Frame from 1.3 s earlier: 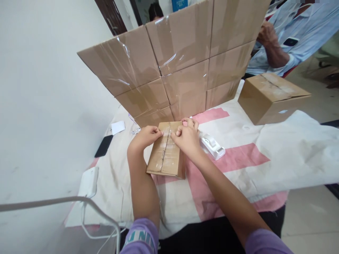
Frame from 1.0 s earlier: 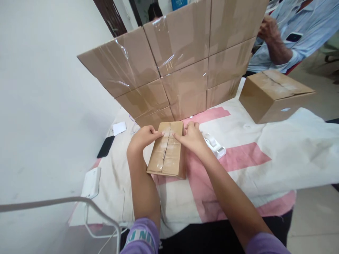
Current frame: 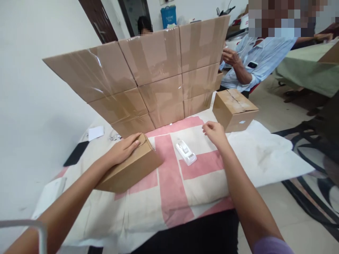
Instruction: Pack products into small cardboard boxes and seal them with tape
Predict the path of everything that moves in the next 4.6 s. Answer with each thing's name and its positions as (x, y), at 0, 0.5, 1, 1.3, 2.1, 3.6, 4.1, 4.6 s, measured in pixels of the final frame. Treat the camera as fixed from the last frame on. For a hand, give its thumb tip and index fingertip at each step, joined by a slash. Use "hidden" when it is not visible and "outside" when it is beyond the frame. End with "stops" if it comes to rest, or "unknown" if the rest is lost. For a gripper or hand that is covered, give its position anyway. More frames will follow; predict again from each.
small cardboard box: (132, 167) (134, 158) (135, 156) (136, 155) (137, 156) (133, 160) (133, 161) (126, 164)
small white sticker: (171, 124) (171, 124) hidden hidden (159, 123) (155, 150) (154, 150) (147, 152)
left hand: (139, 141)/(141, 134) (145, 138)/(149, 134) (145, 137)/(149, 134) (145, 137)/(148, 133) (145, 136)/(148, 133) (138, 143)/(139, 137) (136, 144)/(137, 138) (130, 147)/(131, 141)
right hand: (204, 127)/(202, 131) (173, 129)/(170, 127) (171, 129)/(169, 124) (170, 128)/(168, 125) (158, 126)/(160, 125) (156, 153)/(154, 146) (151, 152)/(153, 144) (144, 152)/(152, 158)

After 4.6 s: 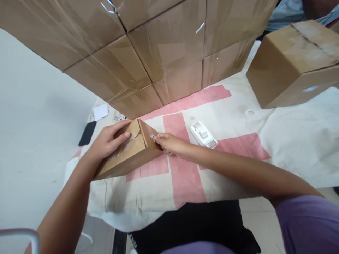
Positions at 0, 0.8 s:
right hand: (150, 137)/(160, 143) (158, 146)/(150, 134)

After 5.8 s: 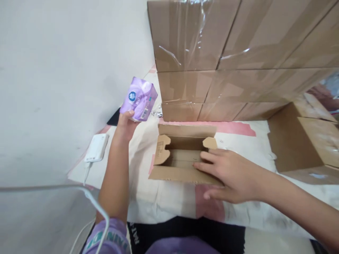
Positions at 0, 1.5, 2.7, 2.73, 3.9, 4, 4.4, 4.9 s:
small cardboard box: (184, 155) (196, 151) (197, 155) (197, 155) (185, 144) stops
right hand: (203, 194)/(199, 171) (240, 166)/(232, 168) (224, 154)/(241, 136) (223, 154)/(238, 136) (237, 162)/(238, 166) (238, 161)/(240, 165) (243, 174)/(245, 183) (236, 172)/(242, 180)

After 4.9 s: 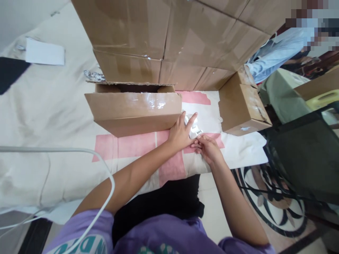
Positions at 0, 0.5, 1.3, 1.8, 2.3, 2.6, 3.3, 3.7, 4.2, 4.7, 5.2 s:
small cardboard box: (135, 110) (135, 110) (135, 110) (147, 113) (145, 112) (144, 112) (143, 112) (137, 117) (177, 114) (225, 124) (254, 130)
strip of clear tape: (199, 135) (200, 141) (205, 146) (161, 98) (154, 94) (153, 97) hidden hidden hidden hidden hidden
left hand: (198, 137)/(194, 114) (197, 137)/(196, 118) (206, 148)/(202, 149) (149, 86)/(142, 104) (146, 99)/(141, 93) (145, 87)/(148, 85) (148, 89)/(146, 88) (145, 101)/(147, 92) (82, 66)/(88, 67) (125, 106)/(125, 105) (125, 106)/(126, 106)
right hand: (196, 136)/(200, 142) (204, 143)/(209, 153) (199, 146)/(203, 150) (177, 107)/(181, 83) (171, 106)/(162, 92) (171, 106)/(163, 92) (163, 119)/(172, 84) (155, 134)/(166, 96) (201, 147)/(232, 121) unknown

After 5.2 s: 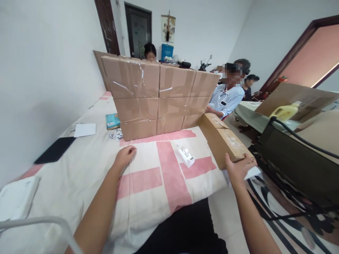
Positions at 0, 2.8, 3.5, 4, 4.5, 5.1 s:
small cardboard box: (230, 147) (217, 133) stops
small cardboard box: hidden (70, 109) (163, 146) (169, 150) (171, 153) (171, 153)
blue and yellow packet: (112, 121) (18, 117) (143, 178) (146, 184) (135, 114) (180, 161)
left hand: (135, 151)/(136, 151) (47, 144)/(36, 129) (153, 188)/(151, 168) (137, 195)/(139, 186) (158, 132)/(151, 133) (172, 161)/(172, 160)
right hand: (225, 155)/(246, 154) (53, 123)/(42, 121) (168, 158)/(165, 156) (205, 151)/(198, 155) (204, 160)/(198, 161) (202, 159)/(197, 160)

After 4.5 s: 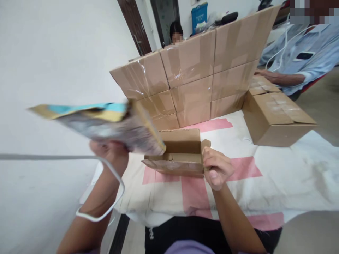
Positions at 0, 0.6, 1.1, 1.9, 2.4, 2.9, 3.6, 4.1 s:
small cardboard box: (176, 154) (175, 154) (170, 157) (173, 157) (170, 149) (166, 150) stops
blue and yellow packet: (106, 126) (188, 163) (164, 157) hidden hidden hidden hidden hidden
left hand: (146, 136)/(148, 134) (180, 161)/(183, 160) (142, 161)/(142, 146) (173, 169)/(168, 151) (168, 157)/(165, 144) (222, 160)/(215, 138) (221, 161)/(212, 139) (217, 162)/(213, 147)
right hand: (210, 170)/(205, 170) (207, 170)/(202, 168) (187, 162)/(182, 156) (192, 145)/(189, 144) (214, 143)/(215, 157) unknown

